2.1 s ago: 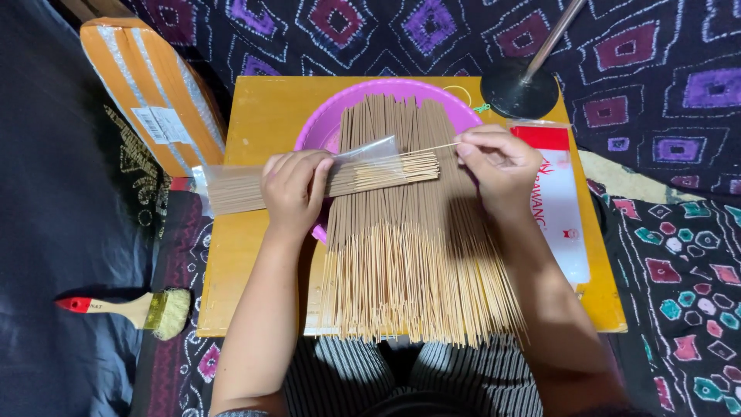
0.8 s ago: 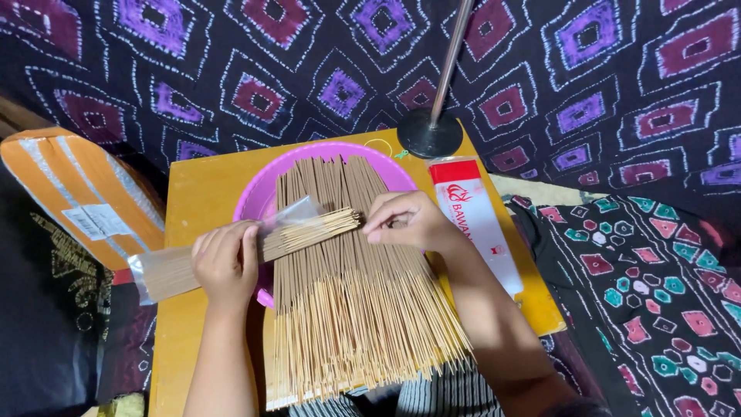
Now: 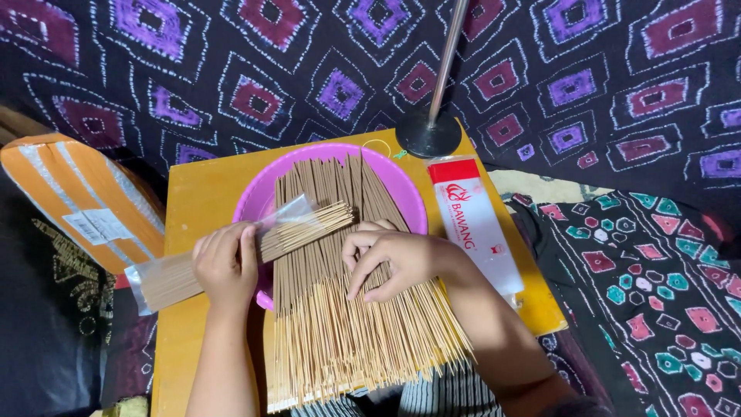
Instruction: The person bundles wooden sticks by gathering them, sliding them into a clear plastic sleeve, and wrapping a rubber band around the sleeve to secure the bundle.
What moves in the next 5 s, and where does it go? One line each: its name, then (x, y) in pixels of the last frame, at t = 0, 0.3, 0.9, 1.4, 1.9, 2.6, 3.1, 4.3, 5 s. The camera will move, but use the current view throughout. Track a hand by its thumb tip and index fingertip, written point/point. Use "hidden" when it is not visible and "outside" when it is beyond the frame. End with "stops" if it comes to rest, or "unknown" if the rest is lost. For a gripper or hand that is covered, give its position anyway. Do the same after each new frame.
thin wooden incense stick: hidden hidden (433, 160) (443, 158) (451, 159) (436, 171) (367, 193) hidden hidden
right hand: (367, 306)/(352, 300) (362, 298)/(359, 298) (453, 157)/(504, 142) (477, 158)/(486, 153) (508, 158)/(523, 150) (497, 161)/(513, 150) (405, 185)/(412, 178) (370, 243)/(358, 220) (368, 299)/(364, 302)

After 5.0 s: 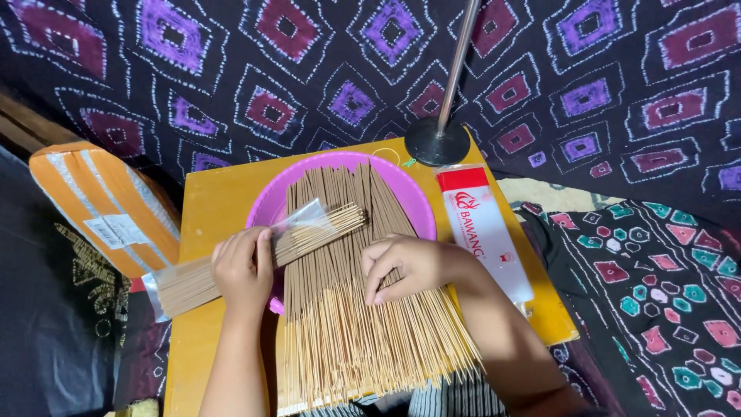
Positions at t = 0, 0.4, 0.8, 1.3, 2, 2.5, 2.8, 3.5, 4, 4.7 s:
thin wooden incense stick: hidden hidden (462, 165) (452, 177) (436, 183) (374, 200) (317, 220) hidden hidden hidden
right hand: (376, 305)/(372, 308) (393, 288)/(390, 288) (519, 153)/(544, 145) (527, 158)/(564, 152) (511, 160)/(545, 141) (471, 156)/(473, 154) (395, 191)/(394, 185) (382, 203)/(378, 198) (387, 234)/(386, 230) (377, 299)/(368, 298)

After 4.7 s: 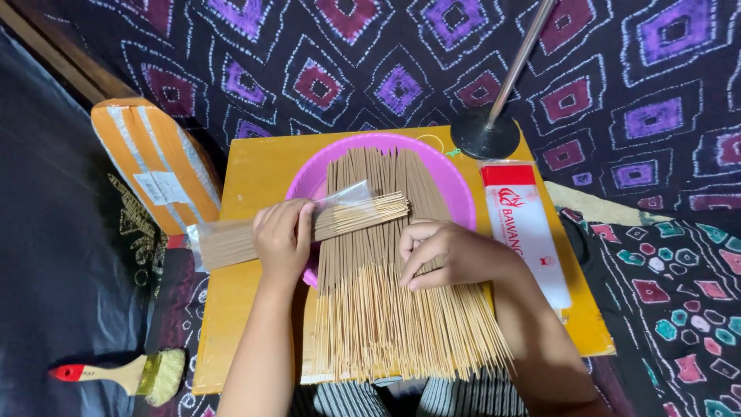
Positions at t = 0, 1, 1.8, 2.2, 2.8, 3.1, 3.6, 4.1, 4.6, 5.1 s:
thin wooden incense stick: hidden (521, 153) (502, 162) (452, 171) (428, 182) (355, 199) (322, 211) hidden hidden hidden
right hand: (411, 288)/(402, 286) (539, 152)/(547, 149) (568, 150)/(578, 139) (503, 160)/(550, 147) (483, 167)/(539, 145) (441, 176)/(444, 171) (407, 201)/(399, 194) (470, 203)/(462, 195) (476, 242)/(457, 235) (473, 247)/(466, 241)

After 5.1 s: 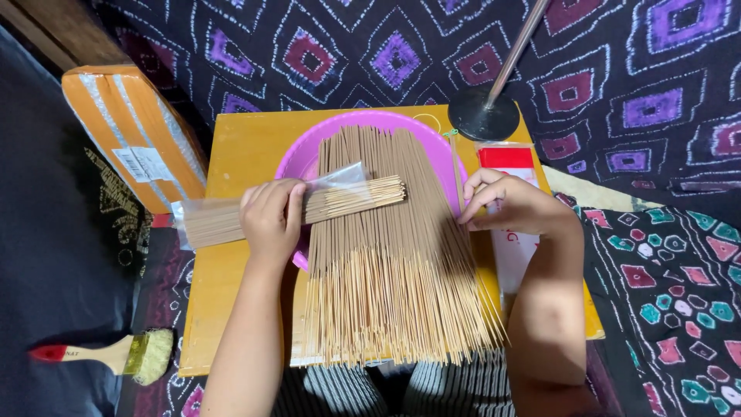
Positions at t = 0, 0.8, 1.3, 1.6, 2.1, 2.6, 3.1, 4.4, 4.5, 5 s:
thin wooden incense stick: (475, 243) (482, 269) (556, 227) (603, 200) (533, 139) (533, 144) (508, 155) hidden hidden hidden
right hand: (470, 233)/(463, 226) (476, 230)/(470, 225) (491, 290)/(485, 289) (609, 196)/(613, 203) (585, 125)/(681, 121) (595, 136)/(677, 139) (548, 142)/(643, 123) (407, 212)/(401, 201) (408, 217)/(399, 205) (427, 270)/(421, 274)

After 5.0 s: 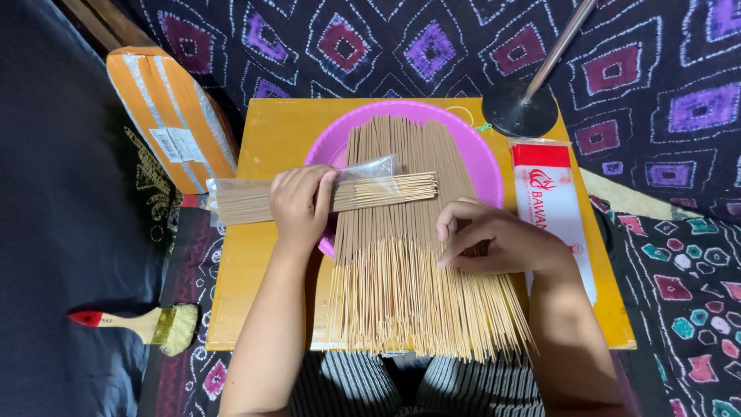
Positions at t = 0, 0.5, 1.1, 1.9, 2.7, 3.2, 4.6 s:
clear plastic sleeve of sticks: (324, 193) (323, 194) (321, 193) (321, 195) (324, 196) (336, 203) (356, 191)
thin wooden incense stick: hidden hidden (567, 137) (544, 151) (381, 176) hidden hidden
left hand: (331, 170)/(336, 173) (332, 170)/(335, 173) (329, 169)/(331, 172) (329, 171)/(332, 174) (334, 172)/(336, 174) (349, 181)/(350, 183) (361, 202)/(358, 155)
right hand: (455, 263)/(448, 266) (449, 262)/(446, 268) (603, 143)/(611, 139) (607, 145)/(640, 131) (480, 172)/(483, 165) (469, 193)/(445, 177) (425, 165)/(421, 162)

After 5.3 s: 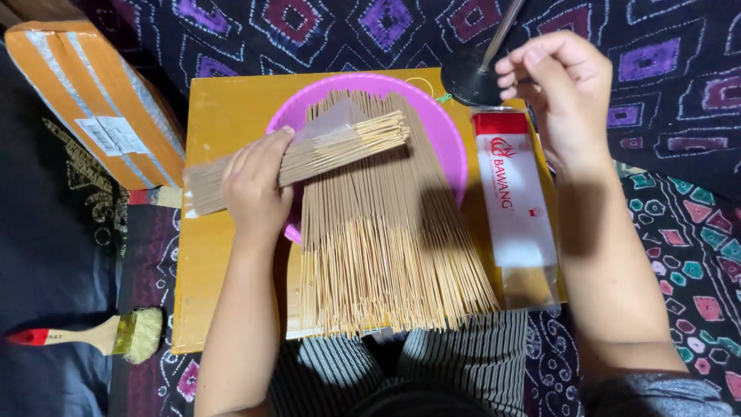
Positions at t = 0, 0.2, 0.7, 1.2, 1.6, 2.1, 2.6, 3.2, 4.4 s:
clear plastic sleeve of sticks: (298, 159) (304, 171) (303, 170) (302, 170) (303, 169) (306, 170) (308, 173) (309, 174) (360, 205)
thin wooden incense stick: hidden hidden hidden hidden (565, 123) (544, 118) (538, 124) (503, 136) hidden
left hand: (276, 167)/(289, 133) (284, 160)/(306, 143) (288, 167)/(303, 142) (292, 169)/(305, 146) (293, 171)/(306, 143) (295, 172)/(307, 143) (297, 174)/(308, 146) (303, 173)/(309, 146) (378, 198)/(382, 191)
right hand: (531, 55)/(521, 59) (443, 144)/(440, 140) (423, 239)/(412, 239) (415, 232)/(409, 233) (567, 124)/(577, 121) (643, 111)/(716, 114) (564, 120)/(667, 111) (543, 130)/(643, 120) (528, 134)/(514, 103)

